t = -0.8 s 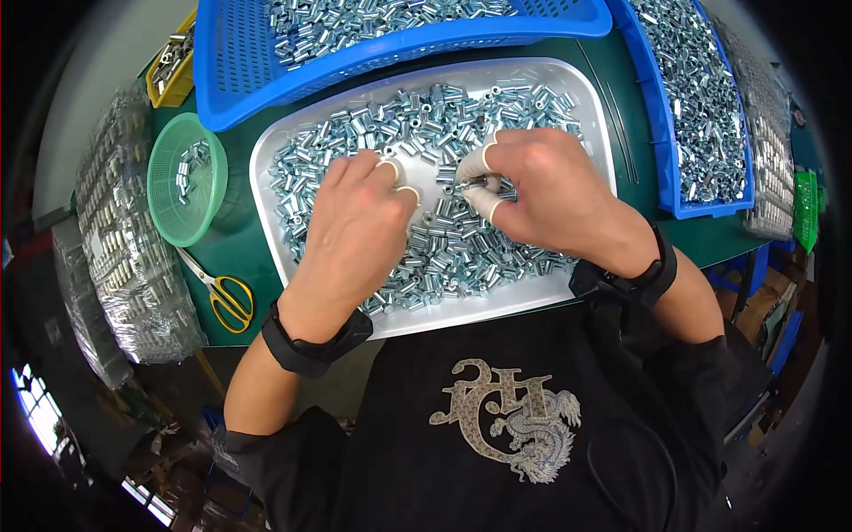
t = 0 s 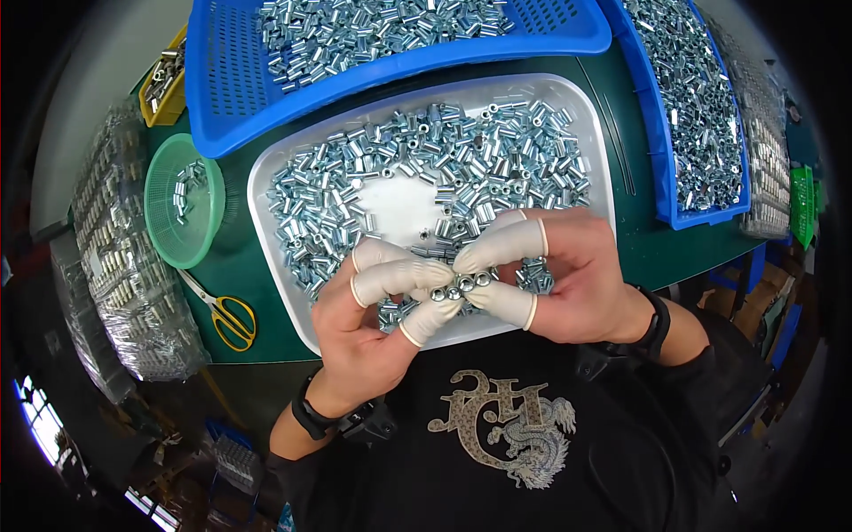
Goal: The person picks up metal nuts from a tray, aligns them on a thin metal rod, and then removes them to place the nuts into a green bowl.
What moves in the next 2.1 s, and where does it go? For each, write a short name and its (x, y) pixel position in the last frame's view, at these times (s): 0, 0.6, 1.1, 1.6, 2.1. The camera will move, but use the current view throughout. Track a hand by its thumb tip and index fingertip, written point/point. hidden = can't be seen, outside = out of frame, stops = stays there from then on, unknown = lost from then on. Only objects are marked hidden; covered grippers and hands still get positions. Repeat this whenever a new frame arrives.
small bunch of silver metal nuts: (461, 286) (476, 302) (478, 303) (397, 39) (404, 79)
left hand: (450, 303)/(440, 273) (461, 314)/(458, 284) (463, 316)/(464, 287) (391, 72)/(378, 40) (403, 84)/(393, 73)
right hand: (475, 293)/(460, 265) (488, 307)/(477, 281) (492, 315)/(485, 289) (422, 57)/(402, 40) (627, 130)/(625, 109)

